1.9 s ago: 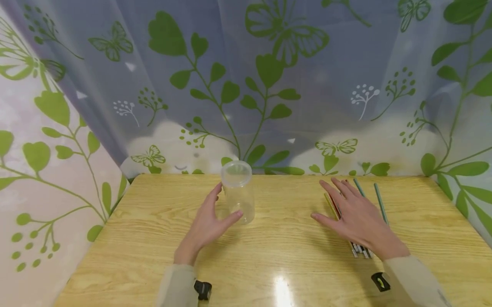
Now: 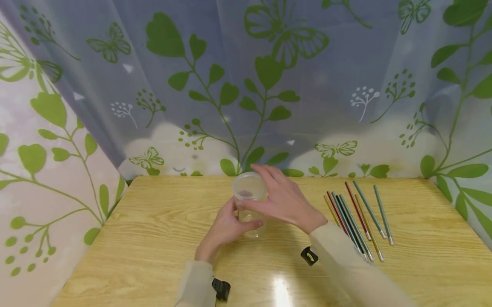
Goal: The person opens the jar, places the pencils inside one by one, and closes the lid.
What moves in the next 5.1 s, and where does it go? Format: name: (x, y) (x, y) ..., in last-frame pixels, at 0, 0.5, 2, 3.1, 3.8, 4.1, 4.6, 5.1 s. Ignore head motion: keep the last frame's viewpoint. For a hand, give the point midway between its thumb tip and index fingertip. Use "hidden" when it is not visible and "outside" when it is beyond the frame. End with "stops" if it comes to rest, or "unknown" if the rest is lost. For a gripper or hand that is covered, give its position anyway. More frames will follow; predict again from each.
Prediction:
right hand: (247, 183) (242, 185) (243, 185) (251, 186) (257, 186) (256, 184) stops

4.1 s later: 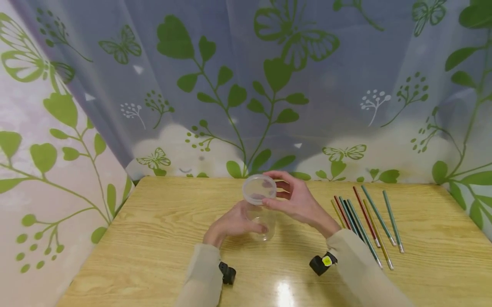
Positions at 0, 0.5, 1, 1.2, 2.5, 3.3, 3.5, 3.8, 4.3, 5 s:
clear plastic jar: (261, 211) (261, 212) (260, 208) (260, 205) (258, 202) (258, 202) (258, 202) (258, 202) (257, 201) (245, 196)
round translucent jar lid: (259, 188) (259, 188) (260, 183) (260, 182) (256, 179) (256, 179) (257, 179) (256, 179) (257, 177) (267, 181)
left hand: (266, 213) (266, 213) (262, 204) (258, 202) (260, 198) (260, 197) (260, 197) (259, 196) (260, 196) (248, 193)

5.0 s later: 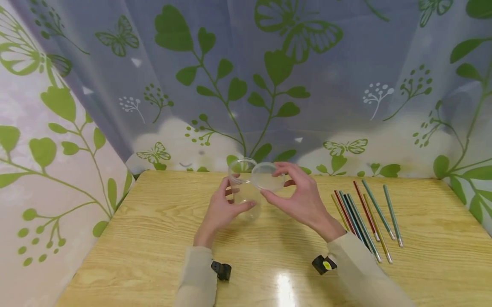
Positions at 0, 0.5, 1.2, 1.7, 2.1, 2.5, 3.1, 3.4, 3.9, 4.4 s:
round translucent jar lid: (268, 177) (278, 191) (280, 228) (276, 249) (274, 254) stops
right hand: (268, 184) (278, 199) (283, 235) (276, 251) (275, 257) (276, 259) (295, 236) (320, 218) (354, 201) (375, 191)

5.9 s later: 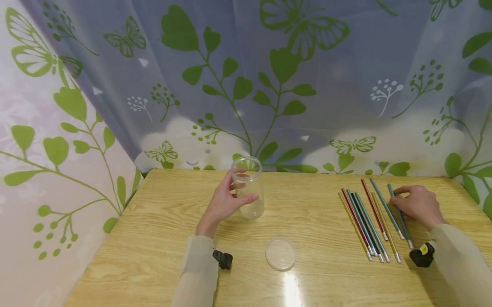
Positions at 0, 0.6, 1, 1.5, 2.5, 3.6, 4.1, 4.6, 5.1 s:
teal pencil: (401, 216) (405, 218) (405, 213) (394, 207) (368, 198) (341, 174) (334, 170) (323, 163) (306, 152)
right hand: (385, 194) (390, 191) (391, 186) (383, 179) (363, 177) (354, 166) (352, 161) (342, 155) (324, 144)

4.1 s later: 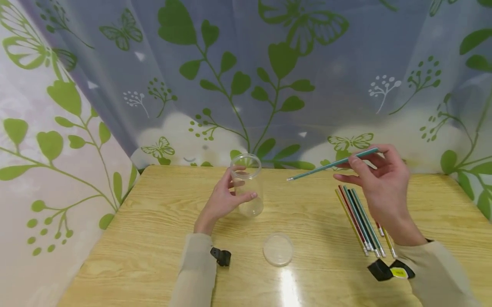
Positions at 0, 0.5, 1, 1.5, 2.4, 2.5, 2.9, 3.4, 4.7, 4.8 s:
teal pencil: (332, 165) (321, 158) (303, 147) (283, 148) (265, 159) (264, 160) (258, 165) (254, 171) (251, 183) (251, 183)
right hand: (349, 157) (340, 150) (322, 140) (300, 137) (279, 142) (277, 142) (274, 146) (268, 150) (271, 166) (277, 168)

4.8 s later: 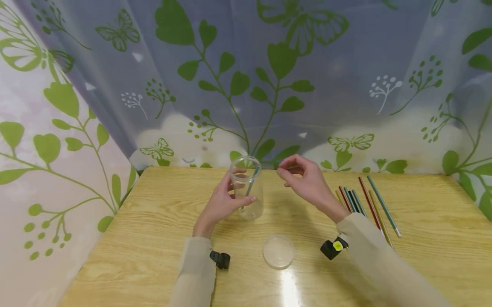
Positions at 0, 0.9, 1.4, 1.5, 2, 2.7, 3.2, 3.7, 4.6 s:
teal pencil: (352, 202) (352, 202) (352, 202) (352, 202) (352, 202) (362, 220) (365, 218) (360, 207) (353, 190)
right hand: (277, 169) (321, 184) (342, 194) (345, 198) (348, 204) (345, 208) (347, 206) (350, 193) (350, 170)

